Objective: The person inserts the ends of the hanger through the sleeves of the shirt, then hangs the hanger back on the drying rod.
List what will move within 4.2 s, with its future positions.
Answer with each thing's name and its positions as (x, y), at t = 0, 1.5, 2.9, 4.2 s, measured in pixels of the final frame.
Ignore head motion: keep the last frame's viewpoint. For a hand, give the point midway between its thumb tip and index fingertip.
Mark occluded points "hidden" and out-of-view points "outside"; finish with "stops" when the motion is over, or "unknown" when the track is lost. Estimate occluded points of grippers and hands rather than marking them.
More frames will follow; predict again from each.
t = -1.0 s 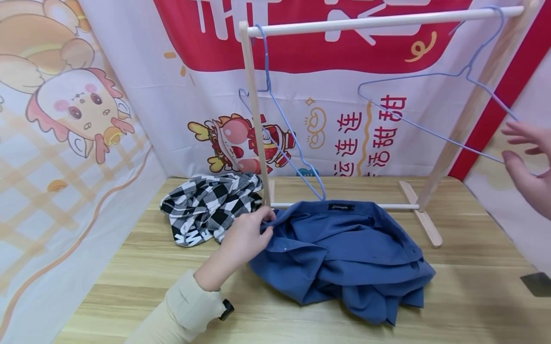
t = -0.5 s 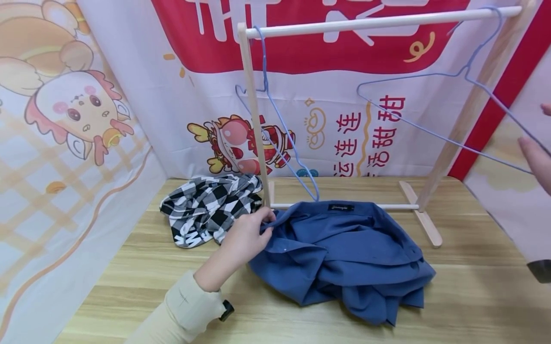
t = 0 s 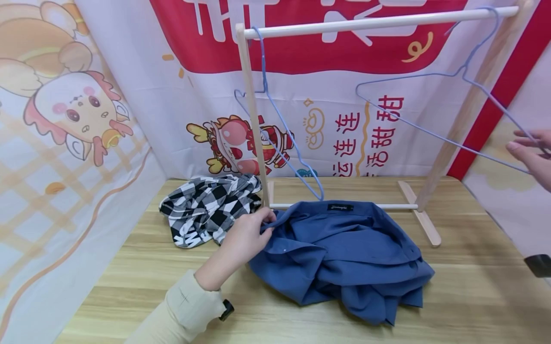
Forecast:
light blue wire hanger: hidden (454, 102) (420, 157) (374, 206)
left hand: (271, 225) (272, 224) (269, 211) (263, 204)

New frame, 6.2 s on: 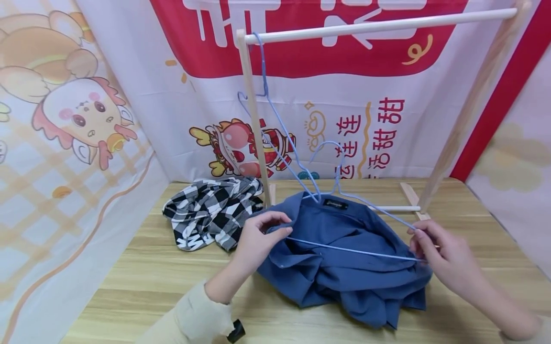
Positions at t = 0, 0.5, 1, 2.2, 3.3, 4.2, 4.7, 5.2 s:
light blue wire hanger: (336, 216) (334, 223) (333, 224) (344, 227) (339, 220) (336, 214) (341, 219) (333, 221)
left hand: (288, 224) (301, 237) (301, 238) (278, 213) (267, 215) (266, 207) (271, 217) (276, 223)
right hand: (406, 235) (405, 243) (407, 244) (423, 250) (403, 248) (423, 251) (421, 228) (416, 232)

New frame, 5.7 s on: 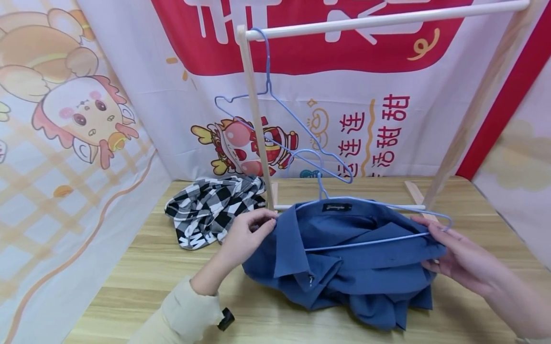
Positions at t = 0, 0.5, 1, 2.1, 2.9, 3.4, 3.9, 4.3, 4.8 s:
light blue wire hanger: (327, 218) (320, 226) (315, 229) (297, 222) (302, 217) (301, 217) (301, 224) (310, 229) (316, 230)
left hand: (274, 218) (301, 213) (308, 211) (292, 211) (302, 209) (300, 208) (300, 211) (310, 219) (312, 227)
right hand: (419, 223) (414, 233) (406, 232) (423, 209) (413, 228) (401, 263) (395, 237) (380, 230) (388, 230)

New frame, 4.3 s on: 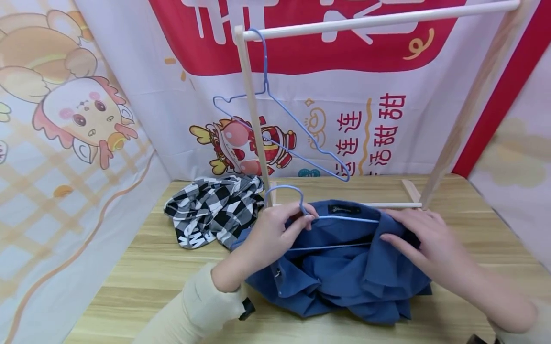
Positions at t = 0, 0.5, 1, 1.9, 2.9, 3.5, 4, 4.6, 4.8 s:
light blue wire hanger: (307, 226) (313, 227) (328, 225) (368, 208) (412, 206) (426, 199) (422, 191) (428, 182) (428, 178)
dark blue collared shirt: (340, 258) (340, 258) (345, 256) (354, 245) (375, 246) (389, 243) (392, 238) (394, 231) (396, 229)
left hand: (308, 216) (310, 224) (278, 211) (257, 197) (294, 225) (295, 220) (301, 219) (288, 196) (295, 197)
right hand: (376, 226) (384, 227) (402, 216) (439, 207) (471, 209) (483, 207) (481, 206) (490, 196) (489, 195)

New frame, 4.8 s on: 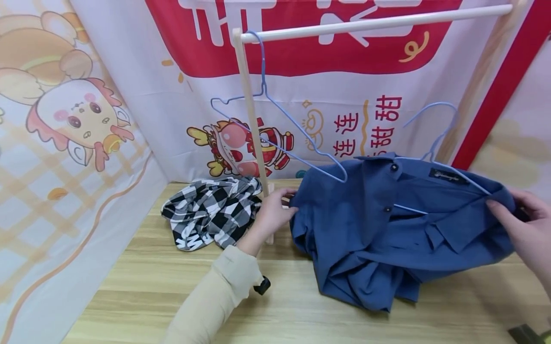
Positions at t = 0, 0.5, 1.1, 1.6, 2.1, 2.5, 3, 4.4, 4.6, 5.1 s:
light blue wire hanger: (424, 179) (406, 181) (401, 183) (399, 183) (401, 171) (410, 155) (418, 132) (441, 75) (429, 78) (409, 95)
dark blue collared shirt: (393, 229) (389, 231) (389, 232) (388, 233) (394, 223) (408, 210) (421, 197) (432, 152) (427, 154) (416, 164)
left hand: (293, 198) (343, 208) (368, 213) (358, 221) (354, 216) (353, 206) (355, 190) (352, 190) (351, 193) (351, 203)
right hand: (484, 195) (467, 197) (463, 200) (461, 198) (472, 182) (493, 160) (510, 134) (538, 72) (517, 71) (491, 84)

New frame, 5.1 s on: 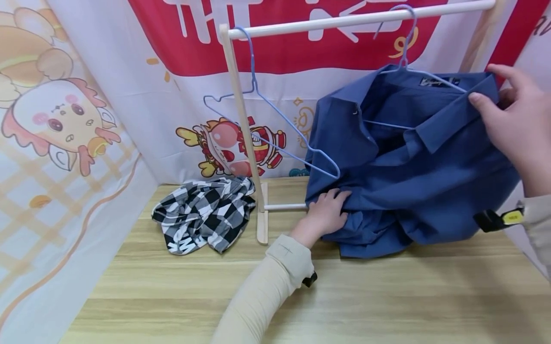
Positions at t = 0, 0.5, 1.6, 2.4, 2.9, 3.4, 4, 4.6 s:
left hand: (345, 201) (344, 204) (323, 189) (293, 203) (256, 203) (207, 198) (188, 196) (180, 202)
right hand: (480, 79) (470, 96) (448, 94) (377, 157) (324, 199) (276, 211) (247, 208) (234, 203)

